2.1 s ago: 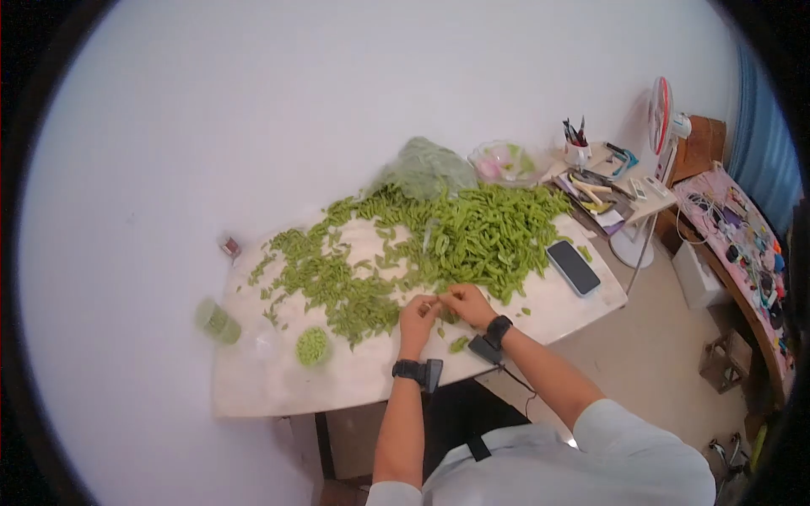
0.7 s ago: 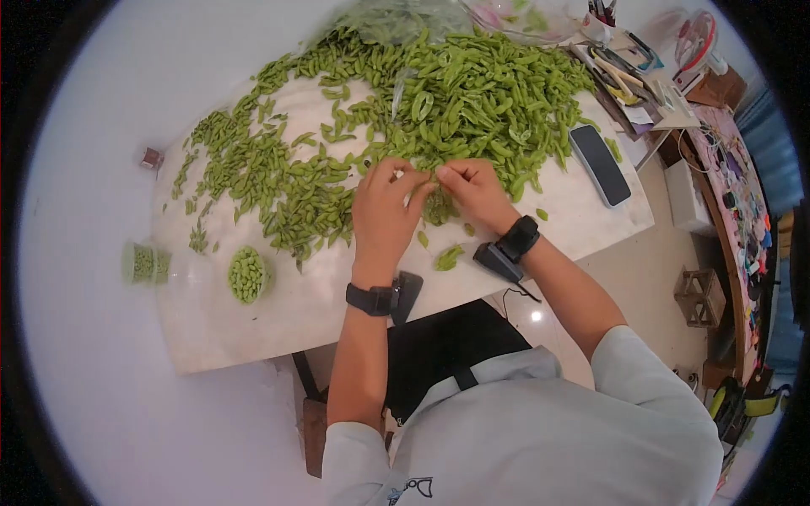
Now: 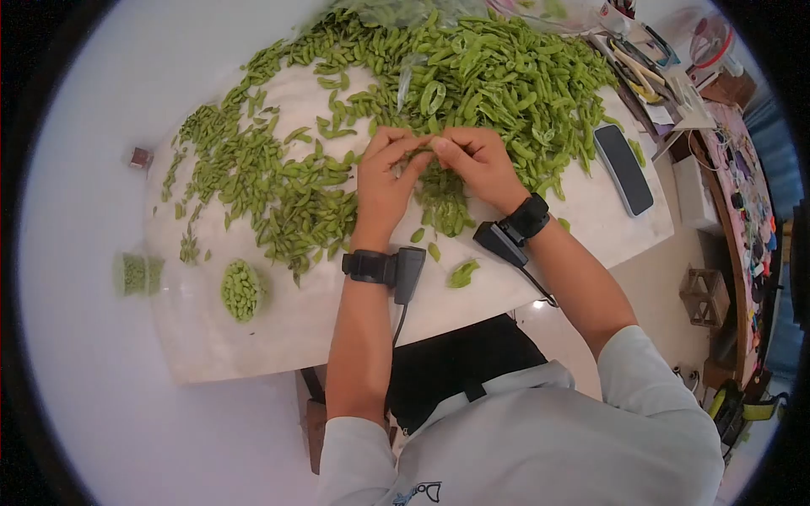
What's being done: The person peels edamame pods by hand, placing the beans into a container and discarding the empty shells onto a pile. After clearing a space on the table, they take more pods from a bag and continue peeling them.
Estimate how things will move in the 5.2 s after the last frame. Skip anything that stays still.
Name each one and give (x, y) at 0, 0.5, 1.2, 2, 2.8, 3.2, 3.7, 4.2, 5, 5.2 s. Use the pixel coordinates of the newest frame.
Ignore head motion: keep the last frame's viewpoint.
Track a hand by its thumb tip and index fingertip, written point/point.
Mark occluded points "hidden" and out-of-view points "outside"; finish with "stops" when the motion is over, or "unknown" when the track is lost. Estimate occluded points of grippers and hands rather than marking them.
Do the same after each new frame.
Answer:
green edamame pod: (427, 142) (387, 143) (436, 177) (443, 199) (445, 202) (449, 197) (445, 190) (450, 193) stops
left hand: (426, 153)/(423, 146) (393, 149)/(390, 137) (427, 173)/(428, 163) (440, 198)/(440, 189) (444, 194)/(445, 192) (444, 191)/(442, 179) (443, 193)/(443, 191) (447, 199)/(447, 197) (456, 201)/(452, 184) (451, 200)/(451, 188)
right hand: (436, 145)/(444, 160) (446, 141)/(456, 163) (447, 172)/(454, 193) (453, 206)/(454, 210) (458, 206)/(453, 209) (466, 203)/(459, 207) (455, 202)/(454, 189) (455, 206)/(456, 193) (462, 206)/(464, 202) (461, 204)/(464, 200)

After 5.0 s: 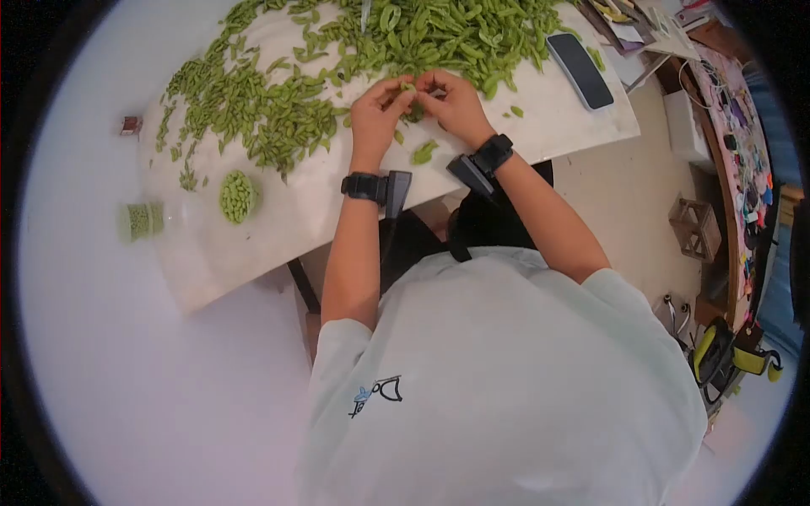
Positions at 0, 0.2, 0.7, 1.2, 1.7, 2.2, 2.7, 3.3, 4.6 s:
left hand: (410, 91)/(407, 79) (406, 90)/(407, 83) (399, 91)/(404, 88) (411, 95)/(406, 91) (405, 96)/(395, 99) (238, 181)/(231, 183) (386, 97)/(390, 97) (399, 103)/(396, 91) (307, 116)/(281, 107)
right hand: (417, 96)/(420, 93) (415, 93)/(419, 91) (415, 94)/(415, 93) (417, 93)/(418, 90) (416, 95)/(417, 94) (415, 90)/(418, 92) (411, 101)/(411, 97) (411, 101)/(408, 92) (441, 75)/(433, 72)

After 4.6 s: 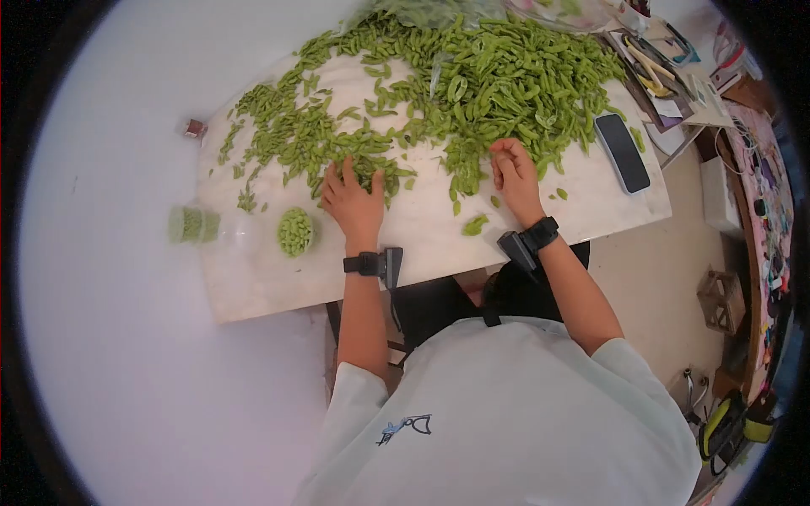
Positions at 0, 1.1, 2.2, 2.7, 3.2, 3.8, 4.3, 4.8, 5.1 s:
heap of unpeeled edamame pods: (342, 154) (345, 143) (370, 133) (378, 127) (390, 121) (392, 127) stops
left hand: (374, 173)/(351, 159) (297, 109)/(270, 113) (397, 141)/(368, 117) (395, 152)/(368, 121) (379, 153)/(369, 122) (374, 152)/(370, 137) (371, 148)/(368, 147) (393, 158)/(389, 144) (392, 165)/(381, 151)

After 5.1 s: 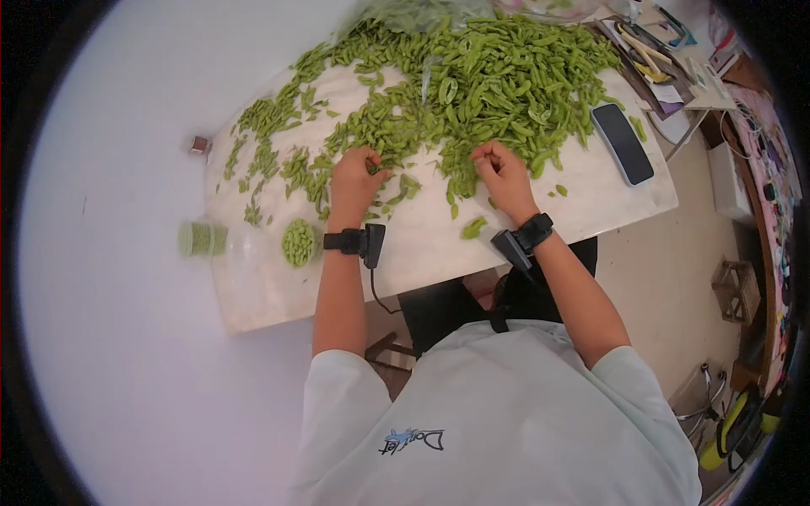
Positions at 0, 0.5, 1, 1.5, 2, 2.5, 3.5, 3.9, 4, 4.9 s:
green edamame pod: (373, 167) (454, 167) (457, 169) (461, 171) (461, 173) (464, 167) hidden hidden hidden hidden
left hand: (387, 172)/(375, 159) (452, 175)/(448, 164) (458, 177)/(456, 162) (454, 176)/(453, 170) (449, 165)/(450, 175) (458, 170)/(457, 161) (429, 157)/(440, 164) (423, 162)/(433, 172) (417, 165)/(416, 169) (467, 175)/(461, 161)
right hand: (480, 160)/(477, 157) (467, 170)/(471, 178) (469, 168)/(477, 182) (467, 172)/(476, 184) (470, 174)/(472, 176) (471, 169)/(470, 172) (481, 121)/(478, 124) (471, 152)/(464, 158) (479, 153)/(473, 162) (475, 161)/(481, 178)

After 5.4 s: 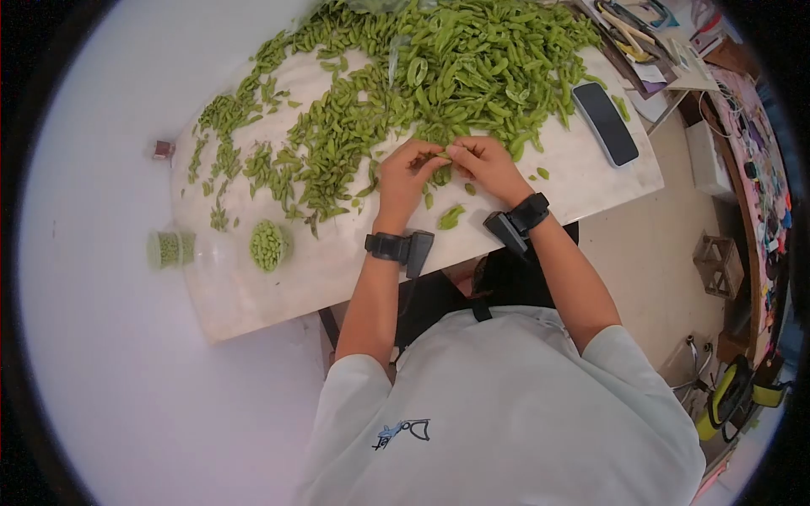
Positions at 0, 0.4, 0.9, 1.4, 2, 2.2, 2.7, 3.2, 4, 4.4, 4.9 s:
green edamame pod: (444, 154) (441, 150) (478, 126) hidden hidden hidden hidden hidden hidden hidden hidden
green edamame pod: hidden hidden hidden (428, 115) (440, 149) (438, 151) (436, 151) (439, 157) (446, 159) (444, 170) (442, 167)
left hand: (441, 160)/(436, 152) (442, 159)/(436, 160) (468, 160)/(456, 157) (429, 118)/(426, 109) (436, 156)/(435, 151) (434, 155)/(435, 151) (431, 154)/(432, 157) (434, 157)/(434, 158) (440, 153)/(444, 143) (439, 159)/(444, 154) (435, 155)/(442, 153)
right hand: (449, 149)/(456, 167) (450, 148)/(449, 153) (487, 122)/(476, 128) (469, 129)/(458, 148) (446, 153)/(452, 167) (443, 157)/(451, 168) (442, 158)/(451, 172) (445, 157)/(450, 176) (448, 153)/(453, 164) (445, 159)/(449, 172) (445, 156)/(453, 178)

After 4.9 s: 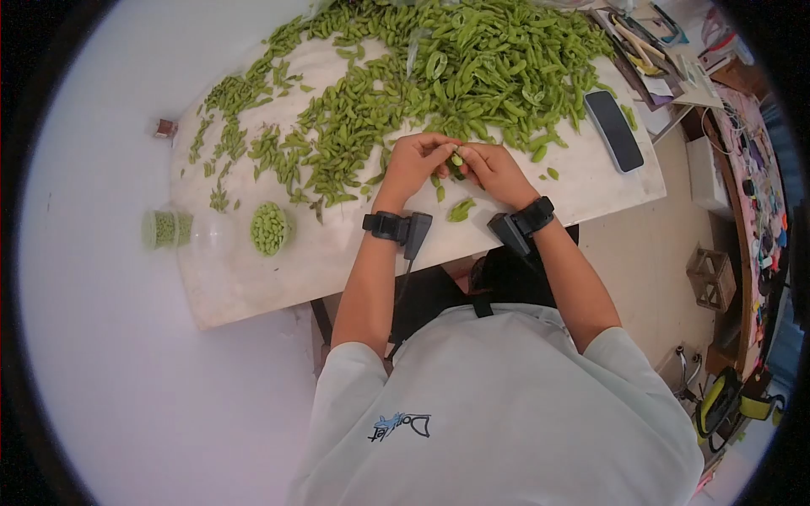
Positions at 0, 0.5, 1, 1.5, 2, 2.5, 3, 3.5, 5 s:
green edamame pod: (457, 159) (464, 152) (461, 155) (456, 153) (457, 158) (463, 144) (465, 131) hidden hidden
left hand: (450, 147)/(457, 146) (333, 159)/(334, 151) (276, 205)/(268, 191) (453, 163)/(446, 152) (455, 166)/(447, 158) (359, 180)/(352, 170) (277, 206)/(271, 197) (418, 158)/(419, 149) (433, 199)/(432, 191)
right hand: (462, 148)/(467, 170) (465, 146)/(471, 167) (463, 147)/(470, 166) (461, 150)/(470, 162) (462, 149)/(471, 164) (466, 144)/(470, 163) (473, 129)/(478, 143) (444, 142)/(467, 175) (434, 188)/(464, 216)

